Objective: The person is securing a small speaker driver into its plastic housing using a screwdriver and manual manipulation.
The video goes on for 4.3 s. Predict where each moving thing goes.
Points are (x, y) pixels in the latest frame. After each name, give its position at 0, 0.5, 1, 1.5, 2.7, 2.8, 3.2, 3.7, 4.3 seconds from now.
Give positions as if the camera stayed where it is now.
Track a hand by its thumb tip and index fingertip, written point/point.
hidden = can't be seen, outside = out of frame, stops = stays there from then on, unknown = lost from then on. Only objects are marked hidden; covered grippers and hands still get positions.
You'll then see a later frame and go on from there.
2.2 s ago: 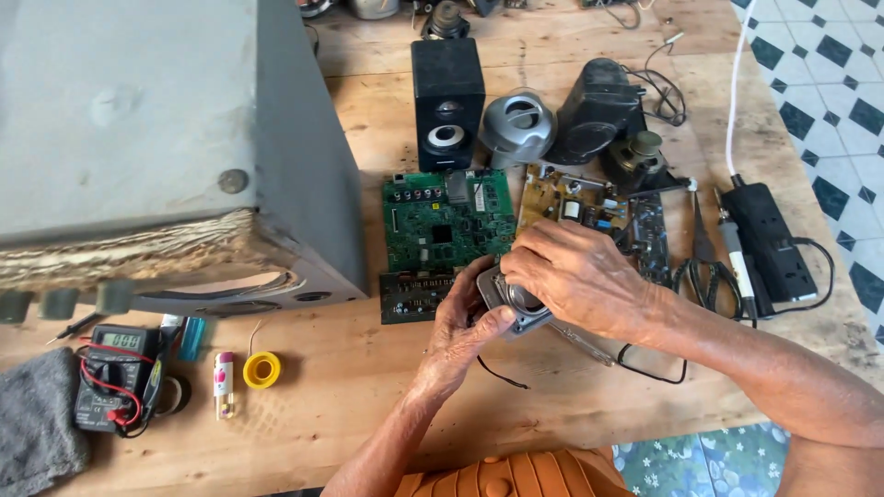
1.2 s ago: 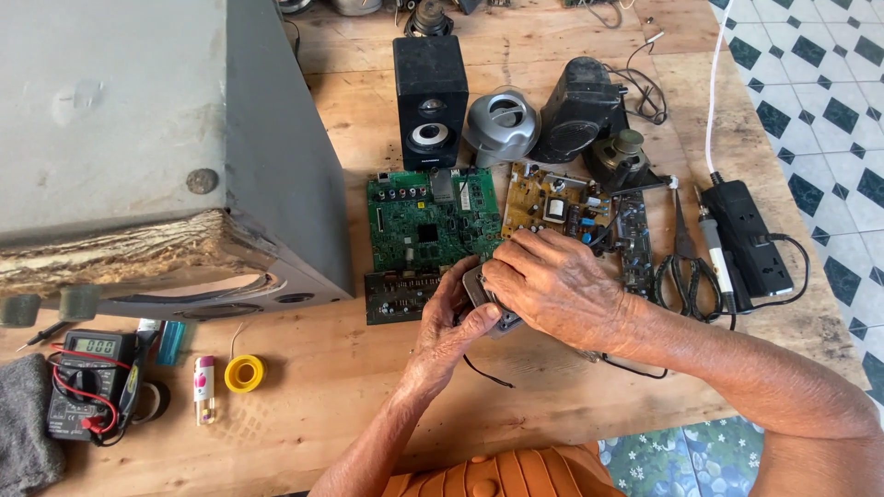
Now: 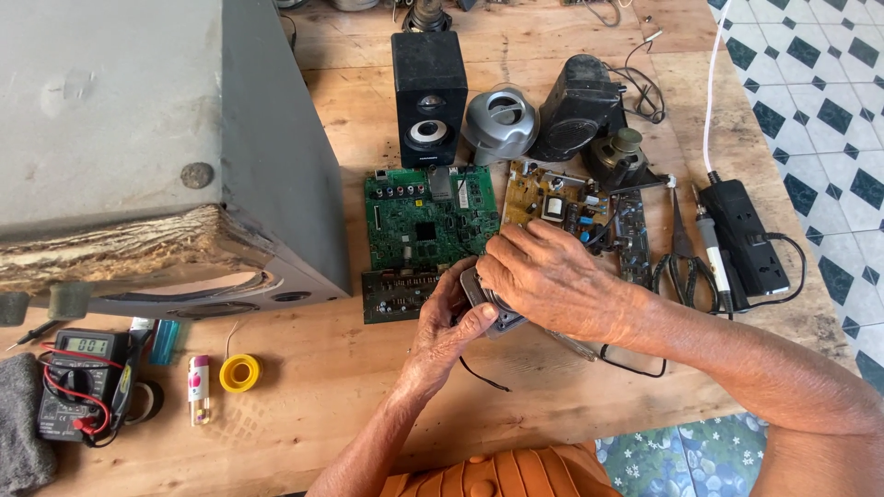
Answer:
small speaker with silver driver in grey plastic housing: (493, 297) (495, 297) (485, 294) (500, 299) (455, 255) (455, 261) (465, 271) (469, 285) (473, 299)
clear-handled screwdriver: (565, 341) (565, 341) (565, 341) (565, 341) (565, 341) (565, 341) (607, 333) (665, 259) (673, 278)
left hand: (496, 303)/(475, 253) (500, 309)/(478, 256) (497, 309)/(471, 251) (478, 311)/(475, 253) (444, 269)/(428, 229) (446, 272)/(432, 232) (454, 283)/(447, 231) (453, 294)/(455, 244) (456, 312)/(451, 255)
right hand: (484, 276)/(501, 272) (486, 285)/(498, 272) (481, 275)/(502, 273) (518, 327)/(499, 237) (565, 320)/(565, 294) (565, 340)/(574, 324) (594, 342)/(589, 327) (675, 270)/(672, 245) (604, 322)/(613, 273)

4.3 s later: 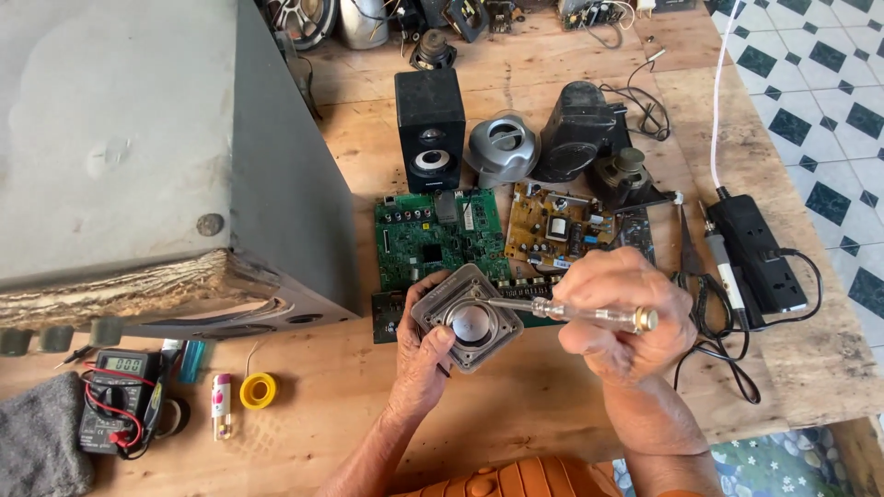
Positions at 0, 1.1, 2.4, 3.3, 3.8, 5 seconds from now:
small speaker with silver driver in grey plastic housing: (466, 319) (496, 283) (515, 281) (528, 296) (542, 312) (528, 296)
clear-handled screwdriver: (566, 312) (671, 255) (699, 209) (689, 210) (666, 223) (704, 208)
left hand: (447, 333)/(447, 277) (483, 297)/(465, 252) (496, 289)/(486, 265) (516, 295)/(512, 274) (531, 302)/(531, 286) (516, 286)/(525, 261)
right hand: (572, 344)/(585, 296) (600, 292)/(617, 263) (626, 253)/(646, 234) (602, 255)/(655, 205) (624, 245)/(600, 214) (659, 246)/(662, 218)

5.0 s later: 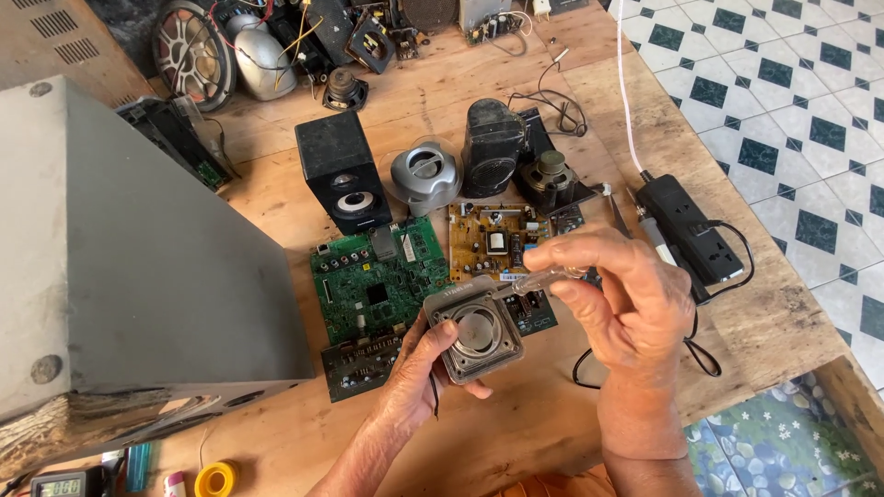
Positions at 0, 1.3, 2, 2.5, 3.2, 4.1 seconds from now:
small speaker with silver driver in grey plastic housing: (472, 329) (472, 329) (480, 338) (465, 325) (463, 323) (415, 335)
clear-handled screwdriver: (539, 280) (529, 288) (525, 295) (536, 304) (536, 286) (518, 357)
left hand: (454, 324)/(465, 291) (455, 324)/(463, 298) (466, 334)/(472, 308) (451, 322)/(457, 295) (448, 329)/(442, 298) (394, 349)/(391, 318)
right hand: (558, 279)/(557, 248) (523, 301)/(545, 261) (495, 312)/(524, 265) (547, 316)/(523, 295) (507, 301)/(553, 270) (507, 397)/(473, 398)

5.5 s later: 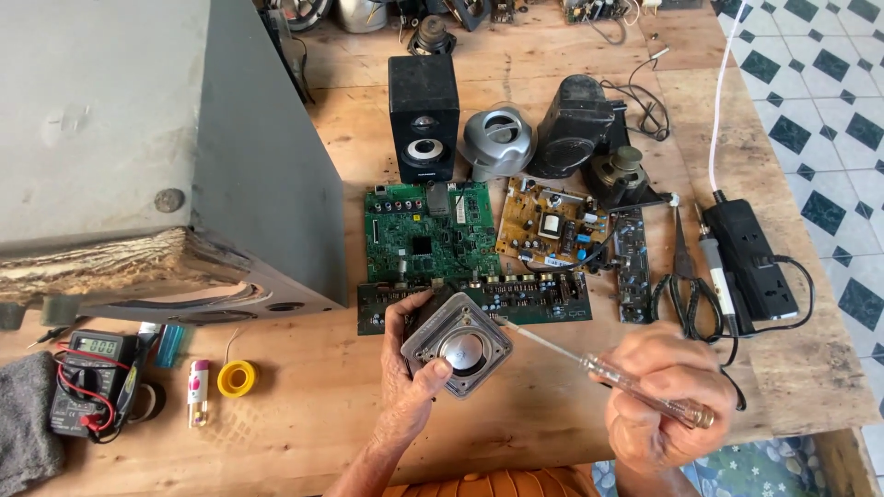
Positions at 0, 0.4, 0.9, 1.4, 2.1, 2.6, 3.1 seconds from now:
small speaker with silver driver in grey plastic housing: (456, 344) (457, 346) (456, 346) (443, 339) (446, 358) (443, 359) (373, 338)
clear-handled screwdriver: (602, 370) (575, 364) (564, 354) (553, 352) (540, 379) (527, 385) (513, 357)
left hand: (444, 362)/(430, 298) (448, 366)/(431, 306) (450, 368)/(427, 308) (456, 370)/(396, 311) (446, 384)/(414, 314) (436, 380)/(419, 315) (364, 364)/(337, 317)
right hand: (626, 399)/(650, 384) (605, 383)/(618, 369) (588, 365)/(600, 353) (582, 360)/(581, 350) (580, 423)/(558, 404) (561, 439)/(547, 414) (527, 371)/(527, 355)

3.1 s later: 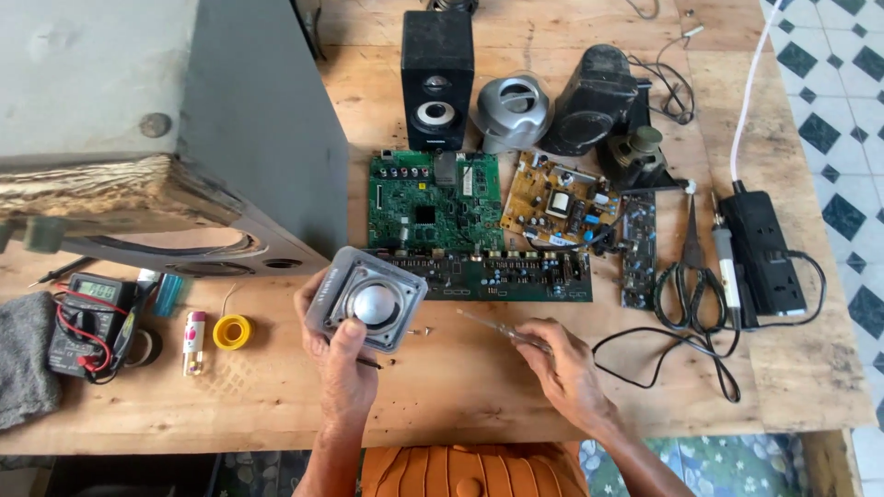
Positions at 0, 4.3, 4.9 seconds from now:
small speaker with silver driver in grey plastic housing: (367, 301) (409, 322) (410, 322)
left hand: (356, 325)/(333, 278) (391, 336)/(383, 293) (393, 334)/(386, 292)

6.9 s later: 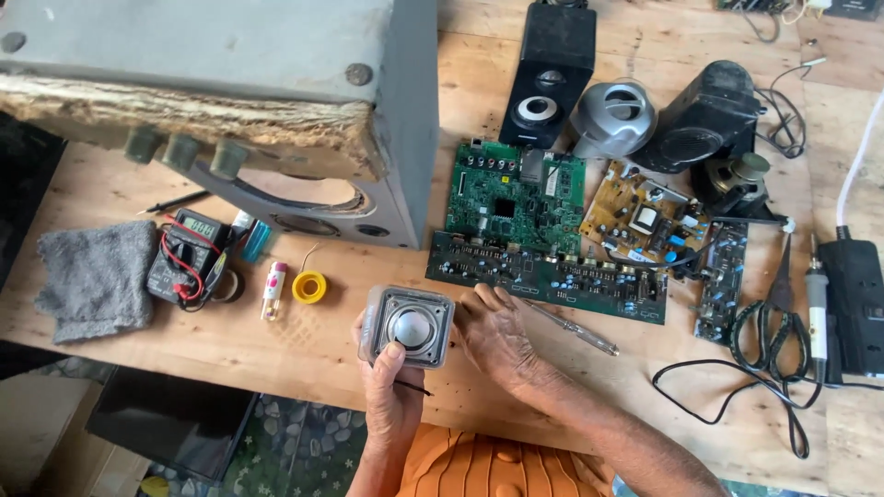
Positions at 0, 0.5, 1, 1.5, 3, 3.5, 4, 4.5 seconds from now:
small speaker with silver driver in grey plastic housing: (407, 327) (406, 343) (461, 329) (487, 329) (486, 331) (483, 327) (478, 322) (472, 311)
small metal screw: (493, 321) (521, 313) (554, 304) (544, 329) (525, 327) (521, 315) (514, 312) (507, 300)
left hand: (397, 347)/(380, 308) (389, 363)/(375, 306) (445, 343)/(436, 302) (475, 344)/(456, 307) (481, 350)/(449, 305) (475, 344)/(447, 305) (467, 336)/(448, 307) (462, 325)/(455, 285)
right hand: (465, 319)/(456, 313) (441, 324)/(460, 311) (569, 296)/(567, 298) (550, 327)/(560, 324) (529, 318)/(530, 318) (530, 313)/(532, 314) (521, 309)/(525, 313) (504, 380)/(518, 279)

